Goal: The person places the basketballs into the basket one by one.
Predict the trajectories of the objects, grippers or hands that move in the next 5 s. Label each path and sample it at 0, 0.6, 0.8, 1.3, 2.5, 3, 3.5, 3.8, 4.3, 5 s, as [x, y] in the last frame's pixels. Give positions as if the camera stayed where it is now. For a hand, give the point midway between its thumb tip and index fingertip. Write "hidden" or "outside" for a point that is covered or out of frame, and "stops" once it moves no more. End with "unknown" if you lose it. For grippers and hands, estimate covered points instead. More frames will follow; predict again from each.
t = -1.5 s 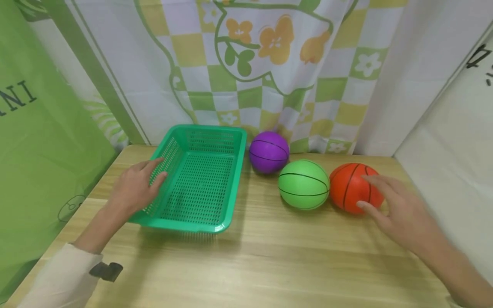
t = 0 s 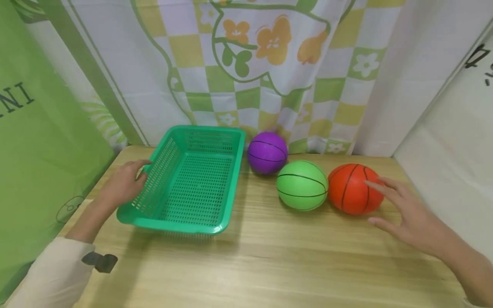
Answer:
right hand: [368, 201] [373, 202] [374, 199] [380, 198] [391, 196] [387, 196] [379, 194] [373, 190] [366, 183] [372, 188]

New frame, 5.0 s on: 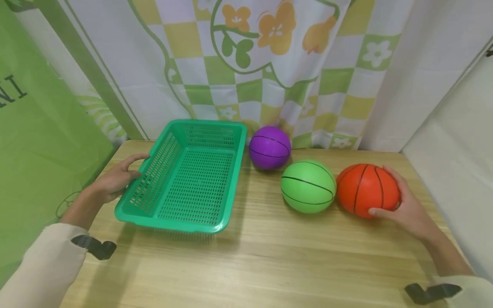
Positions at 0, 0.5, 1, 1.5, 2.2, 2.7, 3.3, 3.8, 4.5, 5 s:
red basketball: [368, 191] [380, 199] [380, 210] [376, 218] [366, 230] [356, 229] [352, 229] [342, 229] [334, 232] [322, 231]
right hand: [379, 187] [391, 194] [389, 205] [386, 212] [376, 221] [366, 219] [361, 221] [353, 221] [345, 224] [332, 223]

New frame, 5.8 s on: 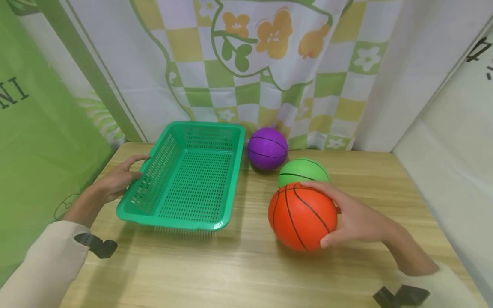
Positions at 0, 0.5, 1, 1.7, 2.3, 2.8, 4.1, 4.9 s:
red basketball: [303, 216] [291, 206] [277, 194] [257, 188] [240, 183] [224, 181] [196, 190] [197, 196]
right hand: [312, 211] [299, 200] [284, 190] [263, 184] [247, 179] [231, 180] [199, 189] [198, 200]

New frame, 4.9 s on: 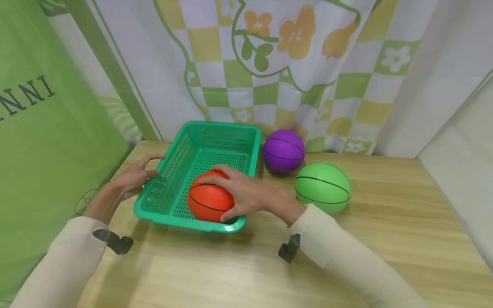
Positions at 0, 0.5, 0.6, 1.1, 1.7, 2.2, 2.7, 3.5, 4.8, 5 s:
right hand: [213, 201] [212, 203] [212, 203] [212, 199] [222, 195] [242, 190] [259, 188] [282, 186] [318, 187] [322, 187]

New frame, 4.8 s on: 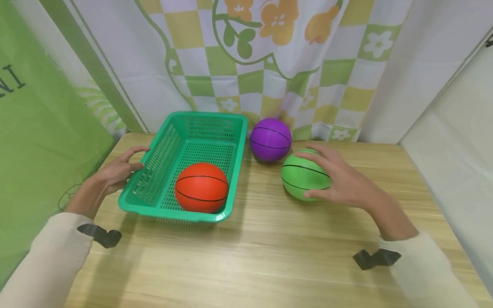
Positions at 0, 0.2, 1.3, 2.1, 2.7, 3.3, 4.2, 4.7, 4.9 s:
green basketball: [306, 175] [306, 175] [306, 175] [300, 172] [291, 171] [286, 175] [266, 170] [255, 161] [248, 157]
right hand: [302, 175] [307, 176] [326, 179] [312, 176] [298, 173] [293, 177] [278, 173] [268, 163] [261, 159]

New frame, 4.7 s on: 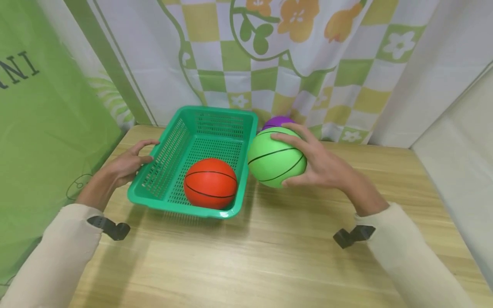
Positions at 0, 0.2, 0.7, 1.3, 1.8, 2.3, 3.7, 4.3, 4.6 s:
green basketball: [277, 157] [271, 154] [253, 142] [242, 132] [225, 132] [221, 130] [223, 140] stops
right hand: [281, 162] [274, 157] [258, 145] [245, 136] [228, 134] [222, 131] [217, 140] stops

